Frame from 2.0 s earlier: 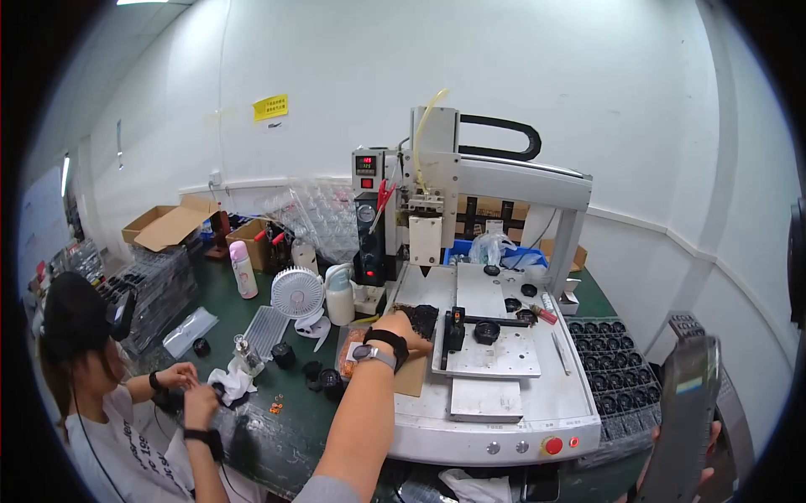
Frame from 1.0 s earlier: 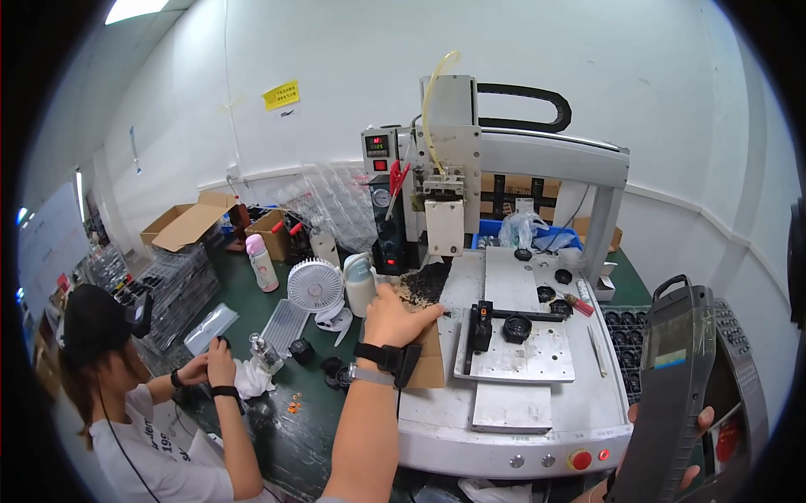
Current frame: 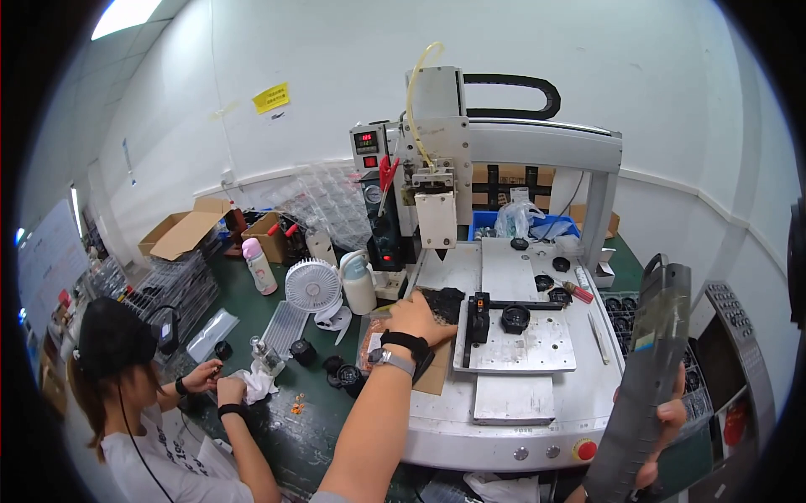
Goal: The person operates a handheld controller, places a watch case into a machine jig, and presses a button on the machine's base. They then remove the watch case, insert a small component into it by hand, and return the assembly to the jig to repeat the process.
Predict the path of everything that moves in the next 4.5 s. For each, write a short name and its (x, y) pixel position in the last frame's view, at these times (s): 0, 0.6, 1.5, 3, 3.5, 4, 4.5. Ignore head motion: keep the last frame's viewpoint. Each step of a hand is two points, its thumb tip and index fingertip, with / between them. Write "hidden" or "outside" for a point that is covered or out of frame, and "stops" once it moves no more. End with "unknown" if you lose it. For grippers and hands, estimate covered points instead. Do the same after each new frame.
gray handheld controller: (645, 377) (555, 361) (563, 367) (571, 364) (587, 365) (591, 353) (582, 344)
left hand: (454, 330)/(415, 302) (551, 405)/(551, 359) (543, 397)/(546, 358) (545, 406)/(552, 364) (554, 414)/(565, 372) (556, 413)/(570, 356) (557, 411)/(568, 353)
right hand: (651, 470)/(670, 404) (542, 426)/(578, 379) (562, 407)/(580, 359) (548, 429)/(578, 365) (563, 434)/(577, 386) (572, 434)/(588, 383) unknown

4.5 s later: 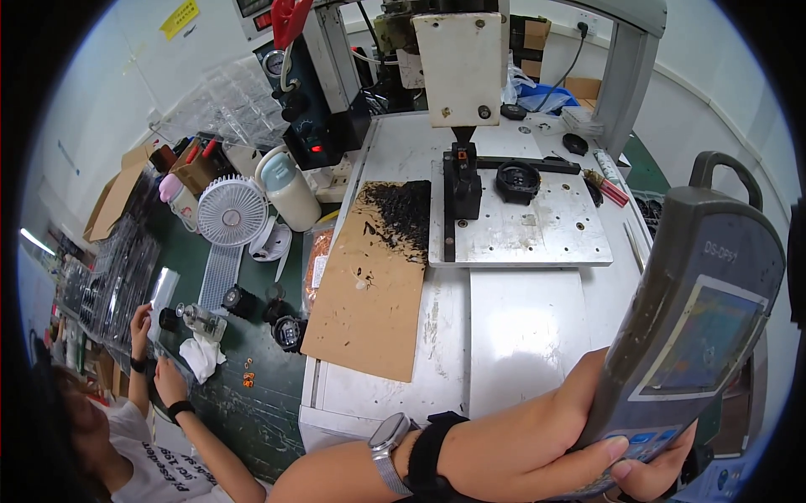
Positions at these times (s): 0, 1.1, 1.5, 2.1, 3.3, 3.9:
gray handheld controller: (680, 337) (691, 334) (697, 334) (654, 350) (596, 332) (722, 419)
left hand: (616, 465)/(650, 348) (592, 480)/(638, 365) (589, 484)/(632, 376) (605, 444)/(623, 350) (579, 413)/(587, 322) (577, 429)/(596, 404)

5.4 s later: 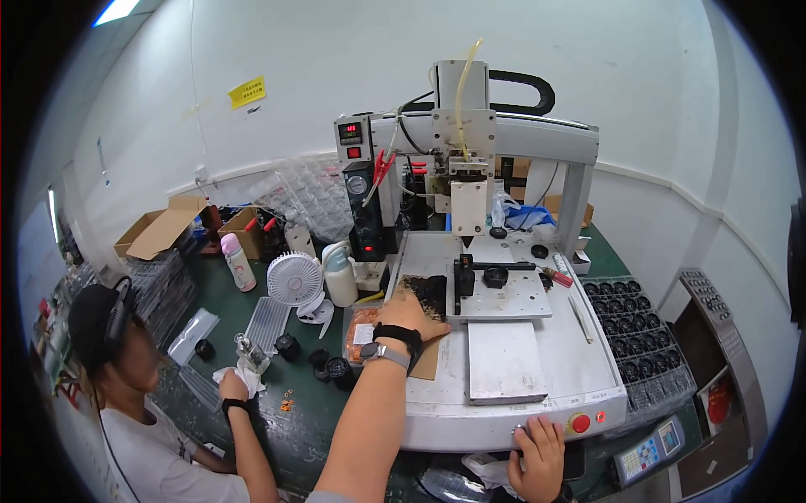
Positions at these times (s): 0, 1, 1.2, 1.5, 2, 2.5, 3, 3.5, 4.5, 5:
glue-stained cardboard sheet: (418, 324) (404, 308) (405, 308) (410, 298) (418, 296) (425, 295) (429, 295) (412, 306) (425, 299) (425, 299)
left hand: (445, 331)/(407, 301) (431, 301)/(387, 279) (432, 301)/(389, 278) (434, 302)/(395, 275) (445, 306)/(410, 277) (447, 309)/(414, 279) (451, 312)/(420, 280) (436, 316)/(405, 287) (429, 336)/(401, 316) (433, 331)/(408, 316)
right hand: (520, 454)/(522, 431) (506, 460)/(522, 431) stops

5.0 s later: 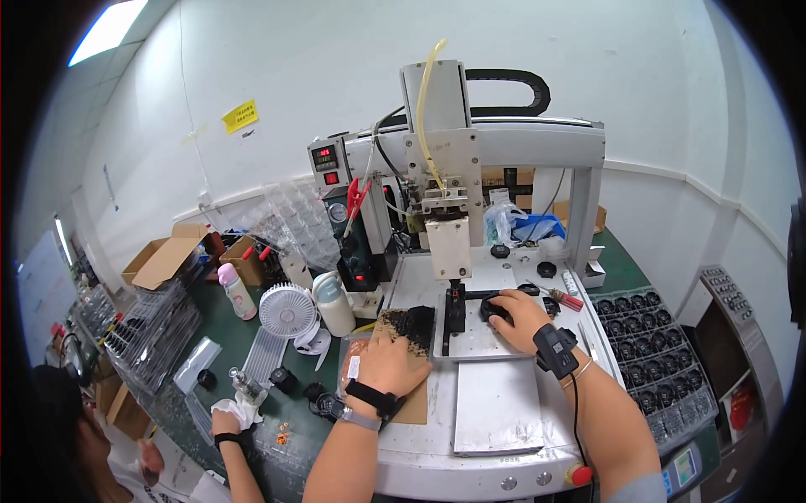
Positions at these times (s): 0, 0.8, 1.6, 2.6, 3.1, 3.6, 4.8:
black watch case: (495, 311) (494, 306) (491, 308) (484, 312) (470, 320) (475, 321) (461, 320)
small orange component: (409, 368) (409, 368) (409, 368) (409, 368) (435, 306) (425, 336) hidden
left hand: (426, 367)/(401, 351) (431, 367)/(406, 350) (433, 359)/(411, 344) (456, 338)/(444, 325) (455, 320)/(452, 322) (451, 363)/(434, 353) (440, 325)/(450, 323)
right hand: (493, 320)/(494, 302) (496, 317)/(498, 298) (500, 319)/(504, 293) (500, 334)/(474, 319) (490, 344)/(470, 334) stops

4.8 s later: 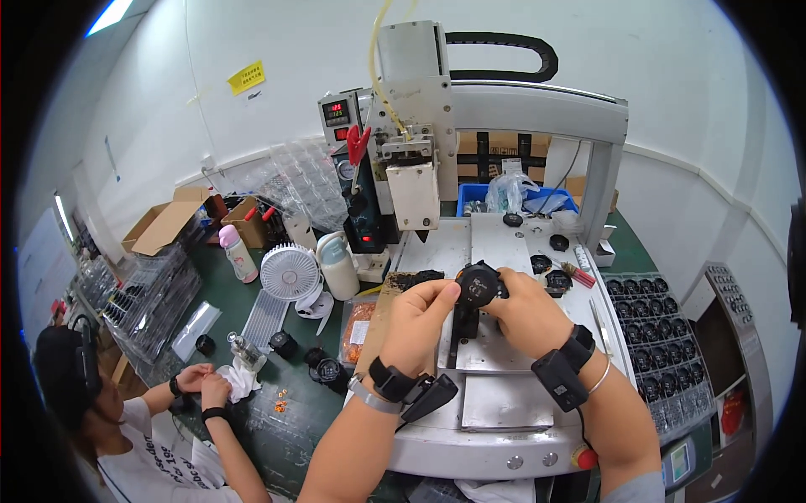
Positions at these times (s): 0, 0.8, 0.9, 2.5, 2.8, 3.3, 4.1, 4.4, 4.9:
glue-stained cardboard sheet: (384, 321) (384, 321) (384, 321) (384, 321) (384, 321) (384, 321) (408, 332) (409, 319) (413, 302)
black watch case: (477, 284) (494, 292) (494, 292) (490, 295) (518, 277) outside (498, 486) stops
small orange component: hidden (457, 272) (458, 273) (469, 286) stops
left hand: (454, 288)/(463, 288) (459, 289)/(460, 287) (459, 287)/(459, 287) (468, 298)/(466, 283) (471, 298)/(469, 284) (475, 304)/(468, 283) (439, 325)/(397, 276) (428, 303)/(397, 266) (422, 286)/(393, 264)
right hand: (503, 316)/(483, 306) (506, 316)/(482, 302) (505, 316)/(481, 302) (500, 322)/(481, 299) (529, 312)/(512, 265) outside/(522, 472) (487, 499)/(524, 453) (485, 497)/(517, 452) (484, 495)/(517, 451)

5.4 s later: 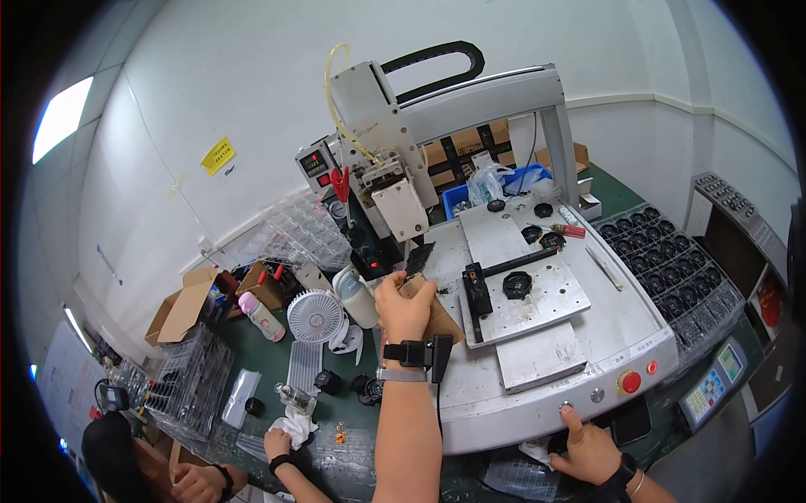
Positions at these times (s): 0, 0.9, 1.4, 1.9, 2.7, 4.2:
glue-stained cardboard sheet: (427, 302) (418, 304) (431, 327) (415, 334) stops
black watch case: (559, 444) (653, 405) (662, 401) (505, 257) (506, 260) (516, 262)
left hand: (429, 284)/(401, 278) (423, 286)/(395, 279) (453, 307)/(427, 291) (465, 306)/(444, 291) (475, 320)/(466, 285) (482, 316)/(464, 286)
right hand: (554, 460)/(568, 405) (652, 420)/(662, 365) (660, 416)/(661, 362) (516, 273)/(512, 251) (521, 255)/(507, 256) (524, 271)/(508, 251)

